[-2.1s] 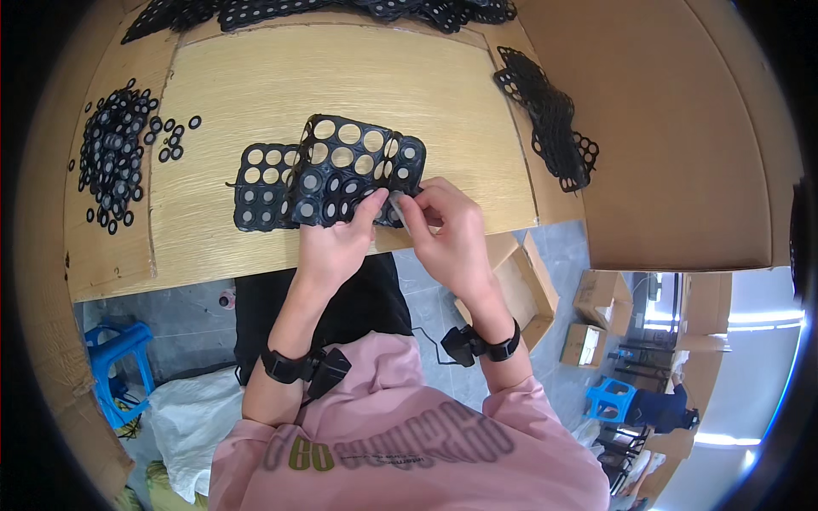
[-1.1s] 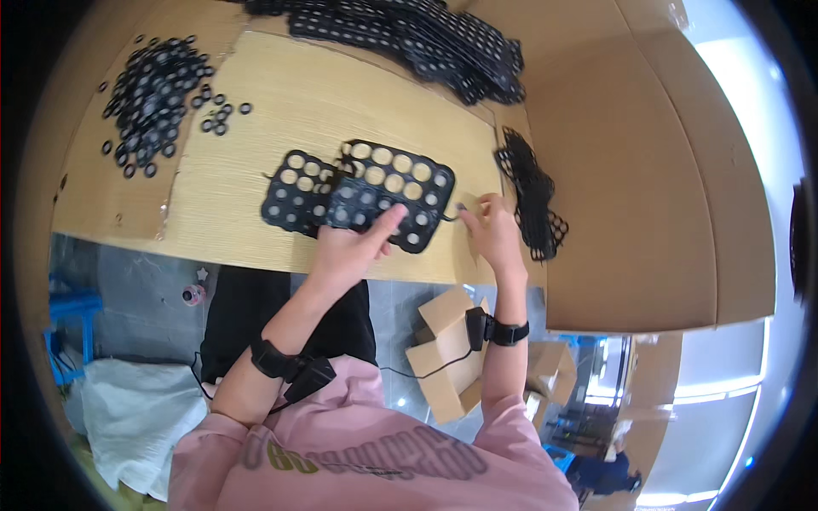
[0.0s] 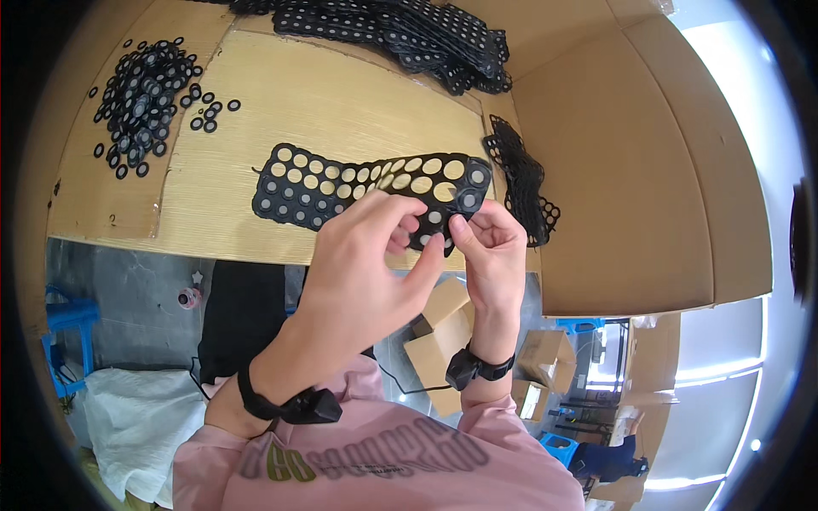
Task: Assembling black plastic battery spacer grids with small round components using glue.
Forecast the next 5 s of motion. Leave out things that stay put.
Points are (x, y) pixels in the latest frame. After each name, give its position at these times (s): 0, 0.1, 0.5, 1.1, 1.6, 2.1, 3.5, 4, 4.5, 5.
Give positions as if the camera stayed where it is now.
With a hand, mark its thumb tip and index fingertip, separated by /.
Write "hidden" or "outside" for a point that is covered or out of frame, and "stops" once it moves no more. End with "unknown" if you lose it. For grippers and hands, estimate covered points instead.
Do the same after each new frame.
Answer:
black perforated ring sheet: (373, 187) (367, 186) (363, 185) (352, 184) (350, 179) (356, 197) (352, 184) (364, 194) (364, 201) (363, 191)
small black ring with mesh: hidden hidden hidden (415, 219) (311, 166) (222, 124) stops
left hand: (425, 237)/(420, 213) (432, 237)/(423, 213) (416, 240)/(409, 223) (400, 238)/(390, 236) (384, 218)/(371, 227) (224, 121)/(222, 109) (383, 238)/(375, 229) (360, 210)/(358, 209) (225, 133)/(229, 121) (377, 237)/(374, 220)
right hand: (453, 220)/(455, 203) (448, 223)/(449, 205) (432, 232)/(430, 217) (411, 236)/(407, 226) (421, 223)/(419, 214) (439, 206)/(426, 188) (389, 240)/(391, 227) (397, 232)/(397, 218) (416, 231)/(424, 217) (403, 227)/(419, 212)

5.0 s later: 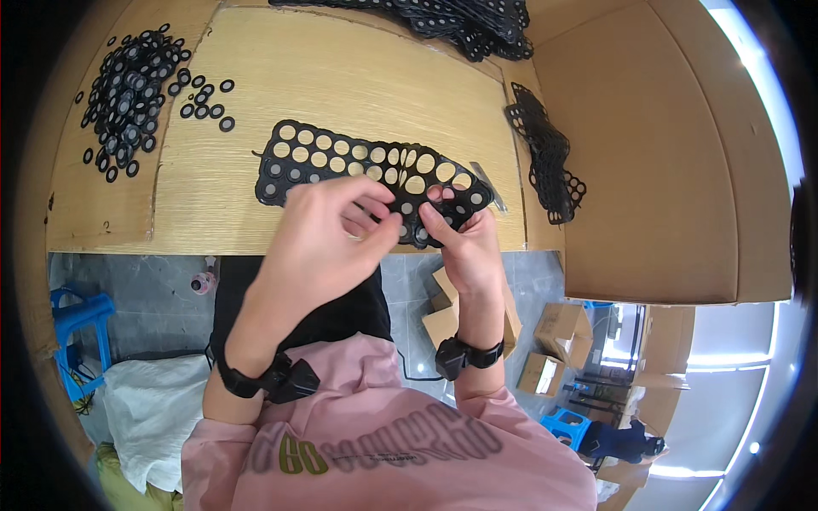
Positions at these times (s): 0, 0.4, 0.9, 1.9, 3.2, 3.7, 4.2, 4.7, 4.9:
small black ring with mesh: hidden hidden (368, 191) (219, 124) stops
left hand: (391, 223)/(388, 203) (396, 225)/(389, 212) (353, 196)/(352, 197) (401, 219)/(402, 201) (419, 215)/(402, 203) (414, 216)/(408, 206) (407, 222)/(403, 212) (399, 226)/(395, 222) (395, 219)/(391, 221)
right hand: (421, 209)/(439, 191) (407, 216)/(416, 205) (415, 214)/(431, 196) (426, 210)/(443, 196) (426, 209)/(427, 203) (427, 214)/(429, 204) (424, 218)/(431, 204) (411, 227)/(422, 220) (426, 216)/(438, 209)

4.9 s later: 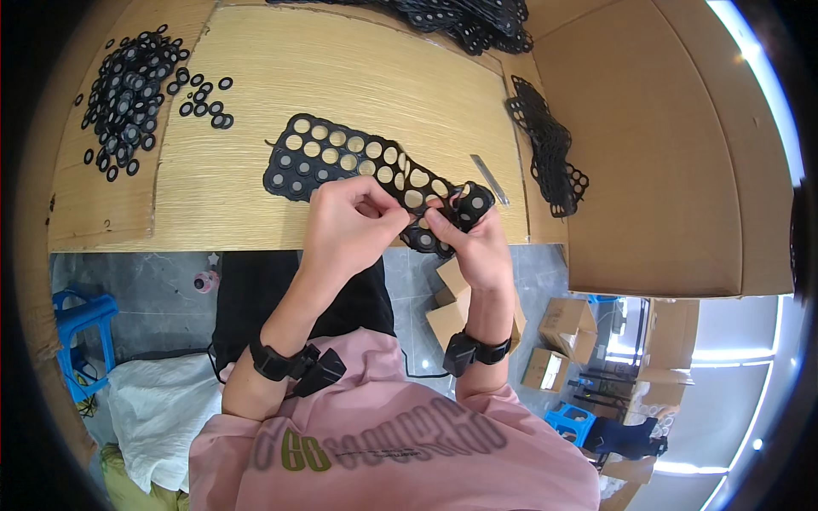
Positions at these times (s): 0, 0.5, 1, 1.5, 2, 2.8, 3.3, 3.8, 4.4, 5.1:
black perforated ring sheet: (380, 170) (382, 176) (379, 172) (367, 164) (378, 150) (363, 47) (363, 61) (356, 70) (378, 71) (381, 83)
small black ring with mesh: (412, 217) (224, 109) (216, 107) hidden hidden hidden hidden hidden hidden hidden
left hand: (396, 212)/(391, 214) (222, 114)/(224, 102) (221, 132)/(220, 117) (231, 127)/(235, 106) (315, 118)/(318, 109) (365, 83)/(364, 75) (367, 105)/(367, 93) (356, 126)/(349, 115) (257, 43)/(249, 48) (292, 64)/(285, 63)
right hand: (427, 209)/(438, 202) (459, 194)/(471, 177) (419, 213)/(437, 185) (421, 204)/(445, 185) (431, 172)/(443, 159) (379, 80)/(380, 78) (379, 98)/(377, 92) (371, 116)/(369, 111) (402, 75)/(394, 84) (409, 79)/(410, 80)

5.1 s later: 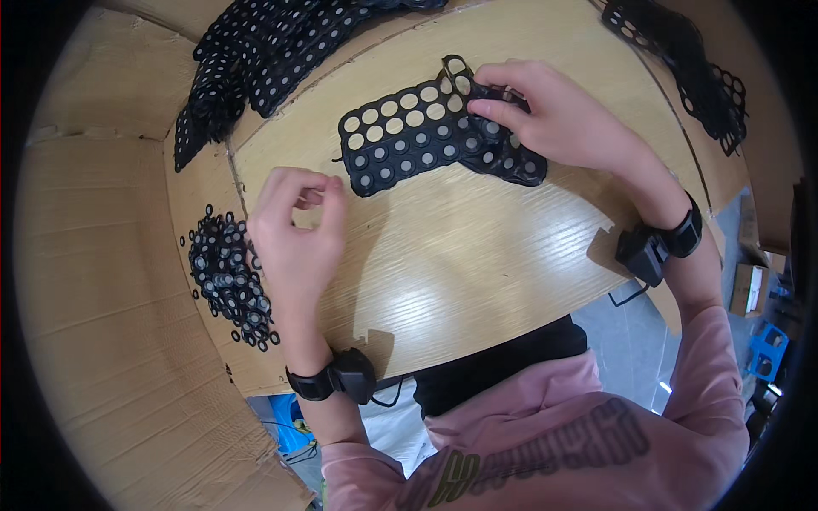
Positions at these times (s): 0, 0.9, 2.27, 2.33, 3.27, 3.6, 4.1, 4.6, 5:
black perforated ring sheet: (438, 129) (400, 151) (399, 162) (399, 160) (440, 153) (446, 137) (442, 137) (418, 146) (416, 158)
left hand: (330, 183)/(322, 188) (428, 206)/(421, 183) (424, 216)/(407, 209) (422, 214)/(407, 208) (284, 210)/(278, 215) (287, 210)/(279, 214) (386, 190)/(384, 183) (428, 204)/(433, 186) (440, 214)/(436, 199)
right hand: (466, 102)/(471, 94) (452, 186)/(443, 172) (439, 207)/(430, 197) (438, 205)/(430, 197) (456, 125)/(469, 125) (473, 81)/(494, 73) (475, 106)/(477, 95) (457, 157)/(466, 154) (442, 183)/(447, 191)

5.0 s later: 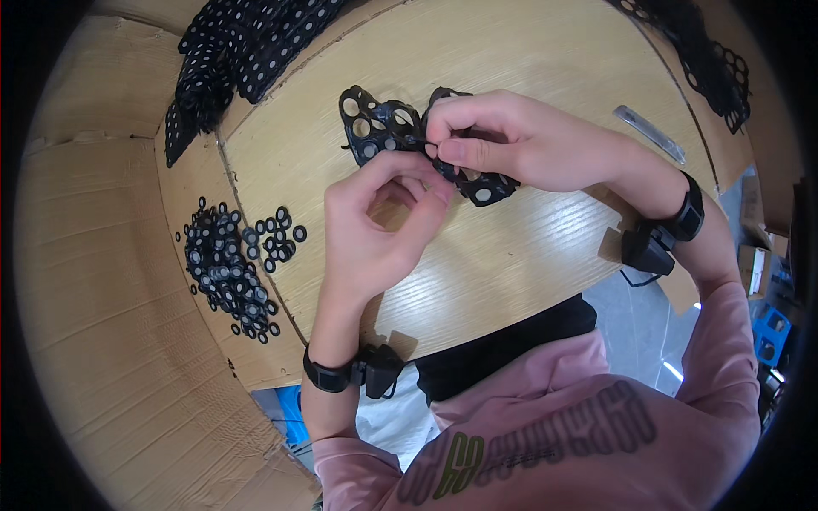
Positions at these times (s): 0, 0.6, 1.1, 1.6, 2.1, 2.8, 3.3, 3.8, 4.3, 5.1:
black perforated ring sheet: (412, 133) (409, 143) (409, 153) (420, 135) (424, 137) (425, 143) (420, 150) (407, 157) (421, 152) (423, 154)
left hand: (440, 191)/(435, 175) (439, 196)/(432, 194) (424, 196)/(416, 199) (261, 190)/(253, 202) (294, 173)/(290, 172) (438, 199)/(430, 194) (411, 196)/(413, 201) (275, 195)/(270, 211) (386, 183)/(376, 167) (430, 190)/(410, 160)
right hand: (440, 157)/(446, 167) (440, 173)/(441, 179) (440, 183)/(442, 189) (444, 123)/(492, 113) (450, 129)/(482, 125) (442, 186)/(455, 184) (443, 189)/(449, 189) (443, 157)/(460, 139) (455, 157)/(433, 132) (453, 166)/(436, 150)

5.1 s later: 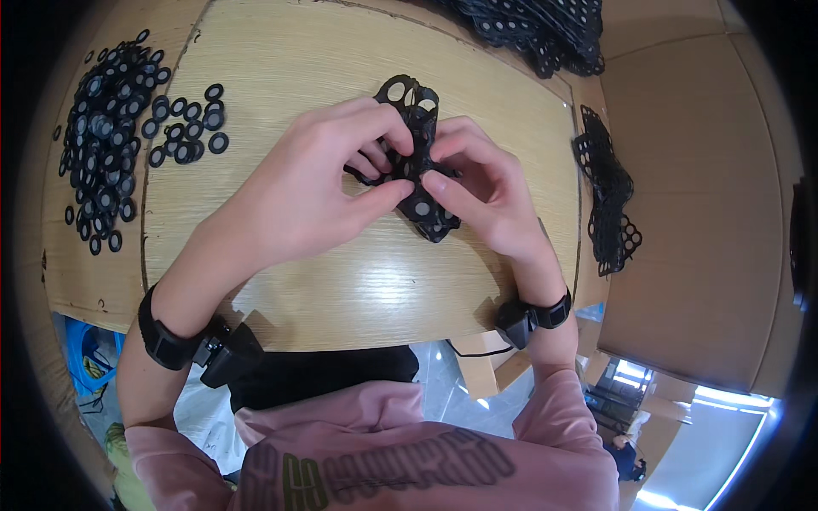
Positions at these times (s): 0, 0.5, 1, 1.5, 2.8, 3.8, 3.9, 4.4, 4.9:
black perforated ring sheet: (414, 156) (411, 152) (398, 160) (400, 150) (423, 153) (406, 181) (395, 171) (422, 167) (411, 166)
left hand: (394, 188)/(403, 153) (391, 186)/(389, 166) (364, 176)/(352, 167) (255, 101)/(264, 92) (390, 178)/(401, 143) (367, 172)/(357, 165) (348, 150)/(329, 150) (240, 103)/(232, 112) (364, 144)/(373, 100)
right hand: (429, 182)/(425, 161) (419, 185)/(420, 169) (412, 188)/(411, 179) (418, 166)/(426, 158) (417, 180)/(425, 157) (412, 204)/(411, 192) (411, 193)/(410, 179) (444, 158)/(440, 156) (432, 169)/(439, 145)

